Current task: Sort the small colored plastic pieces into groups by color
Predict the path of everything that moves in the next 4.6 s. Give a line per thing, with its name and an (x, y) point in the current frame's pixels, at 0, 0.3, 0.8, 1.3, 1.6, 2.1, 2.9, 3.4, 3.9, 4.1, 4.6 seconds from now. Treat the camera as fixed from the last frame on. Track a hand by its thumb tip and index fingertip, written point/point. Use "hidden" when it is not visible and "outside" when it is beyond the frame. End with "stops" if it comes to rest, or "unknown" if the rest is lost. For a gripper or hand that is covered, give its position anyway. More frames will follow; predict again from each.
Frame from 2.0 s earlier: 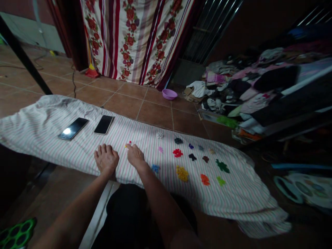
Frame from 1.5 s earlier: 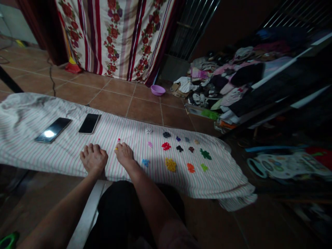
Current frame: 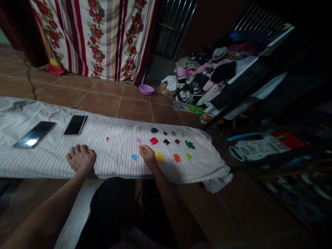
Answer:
small yellow plastic piece: (140, 147) (150, 149) (162, 155) hidden hidden hidden hidden hidden hidden hidden hidden
right hand: (140, 151)/(138, 148) (150, 152)/(149, 149) (163, 157)/(160, 154) (162, 160)/(160, 156) (164, 159)/(161, 156) (160, 161)/(158, 157) (158, 161)/(157, 156) (163, 156)/(160, 153) (152, 155)/(152, 151) (149, 156)/(149, 153) (154, 161)/(156, 154)

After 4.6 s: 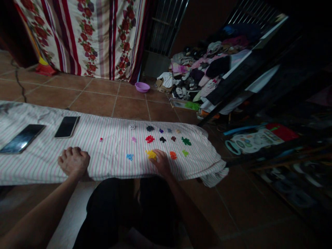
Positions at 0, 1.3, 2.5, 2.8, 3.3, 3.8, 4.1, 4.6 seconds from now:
small red plastic piece: (102, 139) (102, 139) (101, 137) (101, 138) (107, 138) (120, 139) (130, 138) (149, 138)
right hand: (151, 159)/(152, 152) (147, 156)/(145, 155) (106, 139)/(100, 138) (103, 139)/(100, 139) (108, 139)/(105, 138) (122, 141)/(118, 139) (130, 140)/(128, 139) (150, 140)/(148, 138)

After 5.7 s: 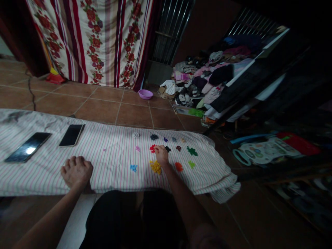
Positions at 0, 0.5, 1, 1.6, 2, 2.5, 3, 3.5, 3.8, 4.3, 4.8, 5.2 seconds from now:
small pink plastic piece: (105, 149) (105, 149) (105, 149) (105, 149) (103, 149) (108, 149) (112, 149) (117, 150) (127, 147) (139, 146) hidden hidden
left hand: (84, 162)/(82, 159) (84, 162)/(82, 160) (84, 162)/(83, 159) (85, 162)/(82, 158) (84, 161)/(83, 159) (85, 162)/(83, 158) (84, 162)/(83, 159) (85, 162)/(83, 159) (84, 161)/(82, 160) (84, 162)/(82, 159) (85, 162)/(82, 159) (105, 160)/(106, 158)
right hand: (156, 150)/(153, 149) (151, 148)/(148, 148) (130, 154)/(125, 155) (110, 153)/(104, 150) (107, 152)/(101, 151) (106, 152)/(103, 153) (110, 154)/(105, 154) (120, 151)/(115, 151) (129, 148)/(125, 147) (140, 147)/(139, 145) (144, 146)/(141, 144) (141, 146)/(138, 145)

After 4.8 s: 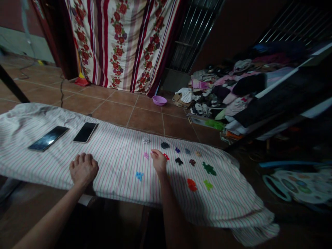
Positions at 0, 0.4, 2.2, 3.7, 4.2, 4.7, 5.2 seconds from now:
left hand: (92, 161)/(90, 158) (112, 163)/(112, 161) unknown
right hand: (152, 154)/(150, 152) (149, 154)/(147, 152) (138, 157)/(136, 153) (139, 156)/(136, 155) (159, 160)/(156, 159) (157, 185)/(159, 171) (156, 184)/(156, 175)

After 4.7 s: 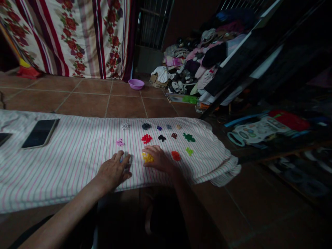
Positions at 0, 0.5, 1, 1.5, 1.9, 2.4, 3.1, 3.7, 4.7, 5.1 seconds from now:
left hand: (127, 173)/(130, 158) (133, 167)/(136, 159) (144, 166)/(145, 155) (144, 162)/(146, 154) (148, 169)/(151, 172) (150, 173)/(153, 176) (150, 174)/(151, 175) (147, 168)/(149, 173) (140, 167)/(142, 170) (139, 167)/(142, 168)
right hand: (144, 166)/(143, 152) (142, 165)/(141, 157) (160, 156)/(156, 155) (155, 153)/(149, 151) (164, 162)/(157, 166) (172, 158)/(165, 159) (180, 154)/(175, 151) (168, 143)/(161, 141) (161, 139)/(157, 137) (158, 137)/(153, 135)

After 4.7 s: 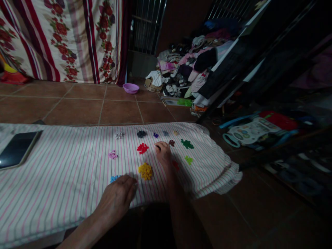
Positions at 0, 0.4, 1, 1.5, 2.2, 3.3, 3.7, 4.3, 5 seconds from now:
left hand: (135, 185)/(138, 187) (133, 185)/(137, 186) (129, 185)/(136, 183) (128, 185)/(135, 182) (124, 179)/(131, 177) (115, 155)/(115, 152) (116, 154)/(116, 153) (116, 154)/(117, 153) (116, 155)/(118, 155)
right hand: (157, 148)/(153, 146) (154, 145)/(149, 143) (150, 148)/(143, 142) (150, 149)/(144, 149) (151, 149)/(144, 148) (149, 149)/(143, 143) (146, 149)/(139, 144) (146, 150)/(138, 143) (138, 148)/(133, 148)

